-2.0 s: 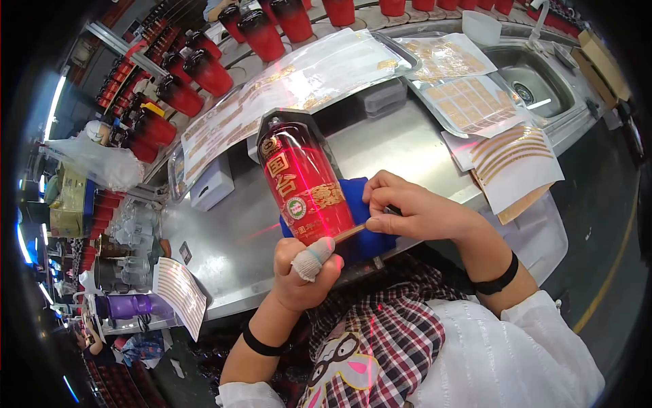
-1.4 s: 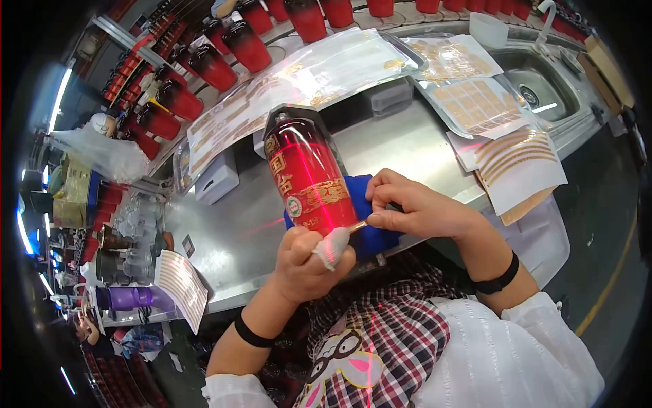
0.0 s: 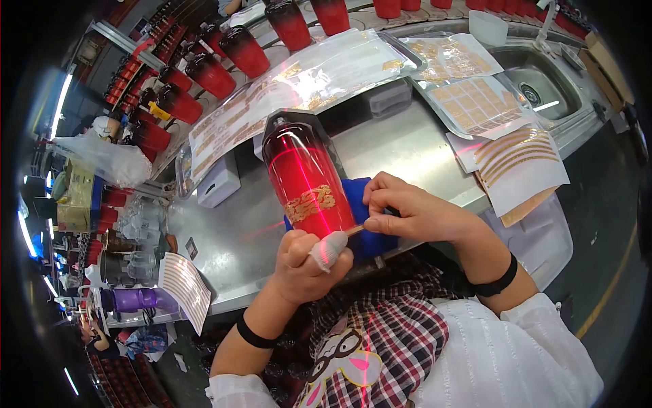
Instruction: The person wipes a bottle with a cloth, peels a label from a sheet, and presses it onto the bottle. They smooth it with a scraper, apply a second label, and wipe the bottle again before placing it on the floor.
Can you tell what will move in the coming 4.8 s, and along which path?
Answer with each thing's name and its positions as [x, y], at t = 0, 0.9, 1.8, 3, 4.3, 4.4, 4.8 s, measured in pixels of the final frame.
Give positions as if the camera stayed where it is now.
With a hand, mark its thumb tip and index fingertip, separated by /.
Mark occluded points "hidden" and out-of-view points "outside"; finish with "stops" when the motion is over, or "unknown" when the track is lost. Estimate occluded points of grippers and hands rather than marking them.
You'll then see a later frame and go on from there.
thin gold strip decal: [351, 232] [348, 233] hidden [340, 238] [323, 245] [328, 243] [329, 244]
left hand: [338, 253]/[346, 255] [333, 255]/[341, 256] [334, 248]/[355, 245] [327, 260]/[326, 253] [332, 245]/[299, 212] [335, 240]/[303, 206] [336, 237]/[293, 202]
right hand: [367, 231]/[380, 223] [363, 231]/[371, 221] [363, 230]/[370, 220] [358, 244]/[368, 228] [349, 220]/[353, 206] stops

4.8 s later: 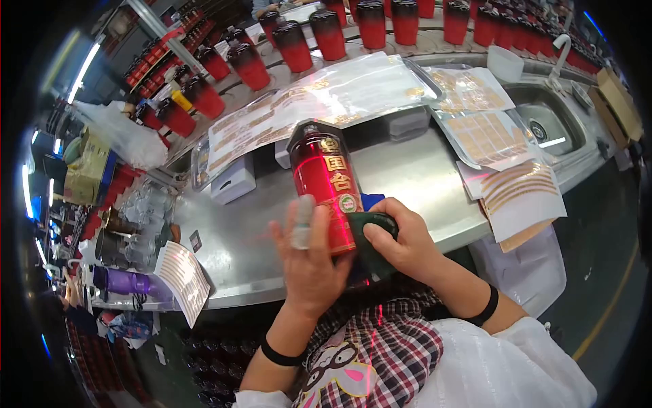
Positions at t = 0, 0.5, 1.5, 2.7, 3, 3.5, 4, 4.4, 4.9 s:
red and black bottle: [326, 189] [326, 190] [325, 195] [318, 206] [317, 205] [332, 183] [327, 190] stops
green scraper: [372, 237] [372, 236] [463, 181] hidden hidden hidden hidden hidden hidden
square gold label: hidden hidden hidden [522, 137] [519, 127] [491, 124] [449, 190] [438, 199] [456, 205]
square gold label: hidden hidden hidden [523, 130] [520, 120] [492, 114] [461, 168] [456, 167] [457, 201]
left hand: [350, 245]/[318, 206] [348, 246]/[321, 201] [355, 246]/[311, 197] [349, 245]/[297, 201] [351, 246]/[301, 200] [389, 225]/[377, 176] [440, 194]/[437, 196] [433, 203]/[431, 199] [447, 209]/[454, 200]
right hand: [366, 230]/[370, 219] [368, 230]/[371, 219] [463, 193]/[456, 172] [526, 122]/[528, 124] [522, 115]/[524, 115] [502, 113]/[505, 111] [481, 167]/[486, 166] [476, 157]/[465, 151] [448, 181]/[431, 198]

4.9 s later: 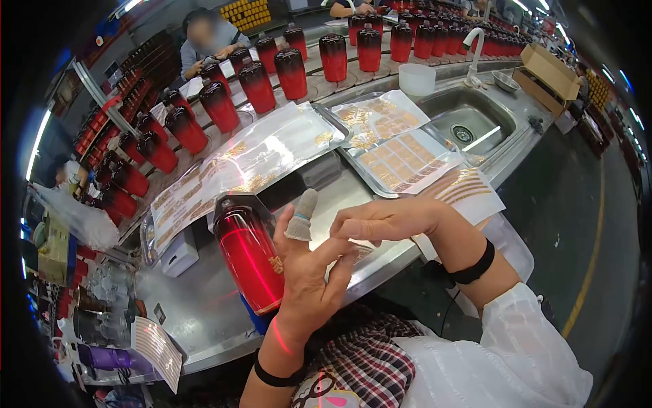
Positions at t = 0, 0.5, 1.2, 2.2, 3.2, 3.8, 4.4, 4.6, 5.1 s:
green scraper: hidden [385, 212] hidden [358, 226] hidden [265, 231] stops
square gold label: [357, 250] [343, 252] [334, 262] [333, 253] [244, 250] [244, 249] [241, 246] stops
square gold label: [362, 243] [356, 231] [439, 152] hidden hidden hidden hidden hidden hidden
left hand: [349, 255]/[352, 246] [336, 247]/[339, 248] [328, 263]/[331, 260] [328, 257]/[328, 249] [258, 308]/[222, 263] [231, 248]/[220, 228] [235, 245]/[221, 228] [231, 243]/[222, 224] [230, 242]/[224, 223]
right hand: [344, 230]/[339, 245] [359, 228]/[368, 228] [428, 148]/[438, 138] [332, 248]/[335, 239] [244, 241]/[249, 231] [258, 259]/[237, 236] [261, 268]/[238, 240] stops

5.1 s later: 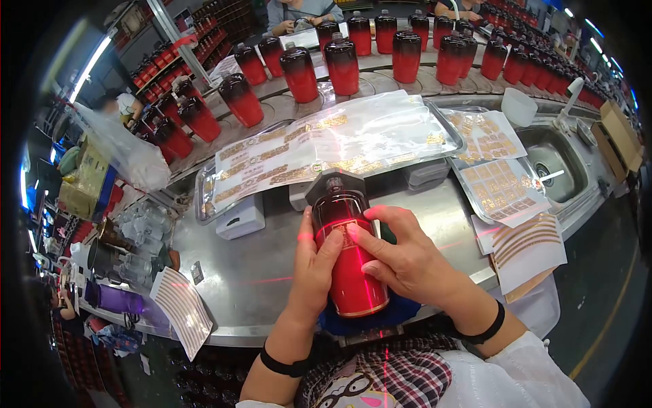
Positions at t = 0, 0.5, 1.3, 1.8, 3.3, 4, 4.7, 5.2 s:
green scraper: [387, 234] [386, 235] [382, 230] [384, 234] [390, 235] [408, 234] [345, 196] [373, 260]
left hand: [338, 231]/[322, 202] [342, 232]/[320, 203] [341, 230]/[322, 201] [342, 236]/[322, 205] [343, 232]/[319, 201] [335, 212]/[317, 192] [357, 297]/[354, 261] [305, 276]/[297, 247]
right hand: [365, 267]/[355, 230] [364, 268]/[356, 230] [361, 263]/[351, 227] [362, 268]/[354, 231] [368, 271]/[359, 229] [401, 242]/[403, 211] [344, 211]/[342, 190] [368, 277]/[357, 265]

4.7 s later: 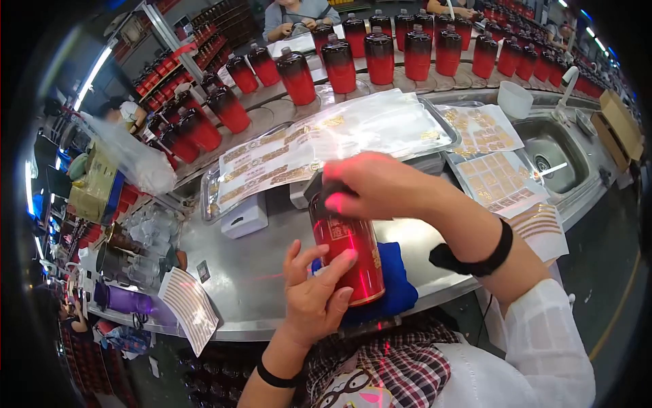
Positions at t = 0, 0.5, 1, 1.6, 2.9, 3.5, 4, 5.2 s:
red and black bottle: [347, 243] [339, 245] [345, 243] [337, 280] outside outside outside hidden
green scraper: [338, 191] [363, 249] [367, 193] [375, 299] [259, 381] [264, 354] [260, 362] hidden
square gold label: [340, 228] [335, 226] [339, 225] [331, 284] hidden hidden hidden hidden
left hand: [351, 285]/[347, 251] [303, 268]/[296, 241] [320, 175]/[337, 176] [306, 195]/[329, 199] outside outside outside [263, 381]/[272, 383]
right hand: [337, 204]/[335, 186] [360, 265]/[348, 253] [360, 203]/[360, 186] [364, 301]/[358, 293] [257, 380]/[240, 375] [257, 354]/[251, 347] [252, 362]/[246, 355] [319, 71]/[306, 61]

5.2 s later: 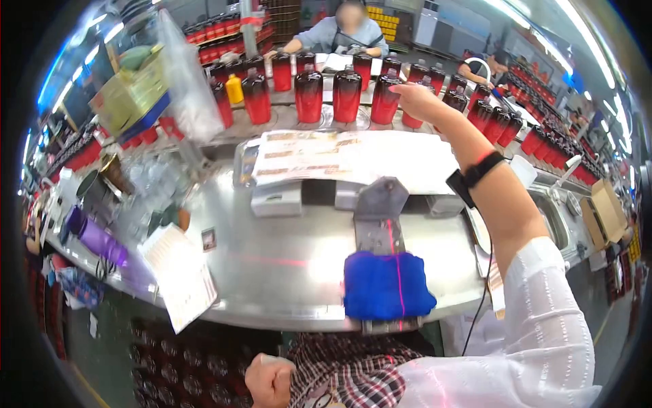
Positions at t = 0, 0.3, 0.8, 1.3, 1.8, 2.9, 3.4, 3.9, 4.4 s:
red and black bottle: [386, 99] [361, 99] [424, 109] [396, 251] [397, 241] [377, 245] [392, 244] [393, 244] [397, 242]
gold Chinese character decal: hidden hidden hidden hidden hidden [495, 181] [478, 181] [424, 226] [405, 225]
left hand: [284, 365]/[290, 369] [276, 319]/[280, 323] [292, 243]/[288, 232] [393, 208]/[406, 220] [388, 198]/[406, 211] [362, 203]/[378, 213] [382, 206]/[394, 216] [373, 200]/[391, 204] [394, 220]/[372, 204]
right hand: [399, 101]/[389, 89] [361, 78]/[362, 73] [443, 73]/[445, 77] [454, 181]/[442, 181] [522, 212]/[518, 209] [496, 170]/[497, 170] [478, 172]/[482, 171] [426, 210]/[427, 205] [406, 207]/[408, 203]

